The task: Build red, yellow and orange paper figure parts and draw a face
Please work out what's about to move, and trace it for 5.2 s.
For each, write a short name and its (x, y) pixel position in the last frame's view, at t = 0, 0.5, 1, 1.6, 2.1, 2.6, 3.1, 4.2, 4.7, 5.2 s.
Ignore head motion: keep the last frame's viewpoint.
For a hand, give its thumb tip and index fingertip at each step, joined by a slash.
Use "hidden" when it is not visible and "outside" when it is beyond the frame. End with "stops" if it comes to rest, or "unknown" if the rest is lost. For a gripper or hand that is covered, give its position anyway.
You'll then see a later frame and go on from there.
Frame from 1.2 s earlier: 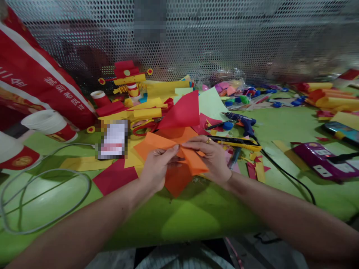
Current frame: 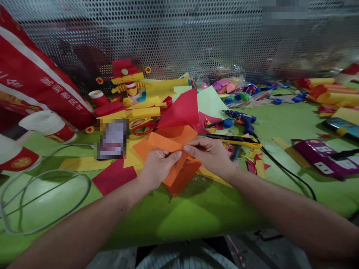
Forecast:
folded orange paper strips: (179, 151) (188, 152) (184, 160) (186, 159) (182, 152) (181, 158) (186, 159) (189, 155) (188, 153) (188, 157)
left hand: (184, 153)/(180, 165) (181, 153)/(180, 153) (184, 149)/(180, 154) (181, 149)/(178, 157) (183, 157)/(180, 160) (180, 147)/(180, 150) (183, 153)/(183, 150) (178, 146)/(183, 150) (181, 150)/(183, 150) (180, 147)/(180, 154)
right hand: (183, 148)/(184, 151) (183, 152)/(188, 152) (184, 151)/(184, 154) (183, 149)/(184, 157) (184, 153)/(184, 151) (183, 153)/(184, 144) (186, 154)/(182, 143) (191, 151)/(189, 142) (192, 150)/(189, 141) (189, 153)/(187, 143)

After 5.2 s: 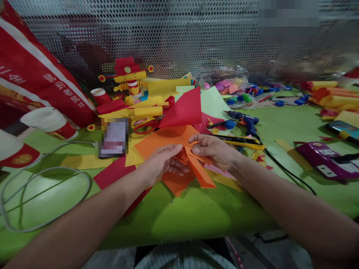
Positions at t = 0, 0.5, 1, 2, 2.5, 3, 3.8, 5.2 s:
folded orange paper strips: (191, 156) (185, 163) (183, 162) (183, 147) (181, 147) (176, 148) (175, 150) (184, 156)
left hand: (183, 146)/(183, 153) (184, 157)/(183, 155) (183, 150)/(181, 150) (184, 147)/(176, 150) (183, 147)/(178, 150) (184, 147)/(179, 148) (171, 144)/(170, 147) (185, 150)/(182, 154)
right hand: (193, 152)/(190, 143) (184, 157)/(187, 150) (188, 155)/(184, 157) (184, 147)/(194, 131) (190, 147)/(182, 147) (187, 153)/(175, 149) (188, 157)/(175, 150) (183, 152)/(188, 156)

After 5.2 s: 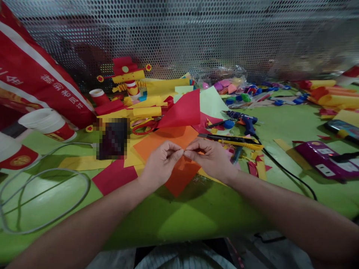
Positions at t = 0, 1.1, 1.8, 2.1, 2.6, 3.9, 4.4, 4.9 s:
folded orange paper strips: (182, 157) (186, 154) (188, 149) (187, 152) (187, 154) (188, 161) (183, 147) (185, 151)
left hand: (183, 151)/(180, 155) (184, 152)/(181, 146) (172, 140)/(180, 145) (177, 145)/(182, 144) (179, 147)/(183, 148) (187, 160)/(184, 155) (180, 147)/(176, 138) (184, 150)/(179, 153)
right hand: (182, 152)/(186, 157) (187, 151)/(191, 149) (193, 145)/(197, 147) (190, 147)/(194, 149) (188, 147)/(193, 148) (182, 157)/(190, 151) (184, 151)/(185, 143) (192, 144)/(185, 146)

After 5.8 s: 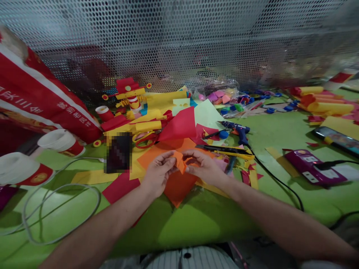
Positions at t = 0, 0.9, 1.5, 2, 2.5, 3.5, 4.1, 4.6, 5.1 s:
folded orange paper strips: (179, 161) (180, 163) (176, 161) (177, 163) (181, 164) (190, 158) (193, 145) (198, 145) (198, 147)
red and yellow handled scissors: (148, 137) (148, 137) (148, 137) (148, 137) (148, 137) (150, 136) (142, 133) (159, 156) (167, 158)
left hand: (178, 160)/(173, 154) (181, 163)/(178, 166) (176, 159)/(175, 166) (177, 159)/(175, 165) (183, 163)/(179, 170) (148, 138)/(150, 136) (140, 141)/(140, 131) (146, 169)/(156, 147) (155, 168)/(166, 148)
right hand: (182, 170)/(180, 156) (188, 164)/(178, 162) (183, 170)/(175, 162) (184, 168)/(177, 161) (184, 160)/(181, 162) (185, 158)/(188, 163) (196, 146)/(194, 151) (199, 147)/(194, 151) (193, 154)/(191, 159)

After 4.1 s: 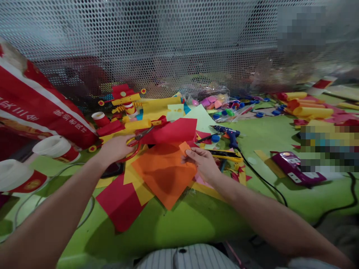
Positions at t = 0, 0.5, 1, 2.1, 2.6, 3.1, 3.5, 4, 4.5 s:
folded orange paper strips: (185, 149) (188, 150) (189, 152) (187, 154) (186, 154) (189, 149) (184, 154) (181, 159) (179, 157)
red and yellow handled scissors: (137, 138) (153, 161) (160, 163) (162, 164) (162, 165) (153, 156) (151, 161) (130, 171) (130, 171)
left hand: (134, 146)/(135, 137) (140, 174)/(150, 152) (149, 173)/(160, 152) (147, 172)/(160, 155) (145, 174)/(161, 157) (142, 169)/(152, 152) (155, 164)/(156, 154) (180, 164)/(180, 154) (180, 164)/(176, 152)
right hand: (186, 151)/(186, 155) (189, 152)/(185, 155) (184, 158)/(183, 163) (185, 160)/(183, 168) (184, 161)/(180, 164) (189, 150)/(187, 154) (185, 155)/(184, 158) (184, 157)/(180, 166) (180, 162)/(181, 154)

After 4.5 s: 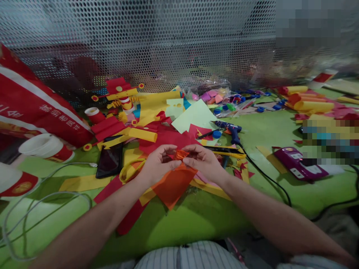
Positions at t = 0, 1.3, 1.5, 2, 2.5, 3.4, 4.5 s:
folded orange paper strips: (180, 155) (172, 155) (170, 152) (168, 150) (167, 150) stops
dark blue hot glue gun: (231, 129) (231, 129) (231, 129) (231, 128) (222, 133) (195, 149) (192, 152)
left hand: (182, 163)/(177, 150) (174, 155)/(171, 152) (170, 151)/(167, 147) (165, 151)/(166, 147) (163, 150)/(165, 147) (163, 149)/(163, 142) (164, 150)/(165, 143)
right hand: (182, 161)/(182, 152) (196, 145)/(194, 139) (231, 122)/(231, 125) (231, 132)/(233, 136) unknown

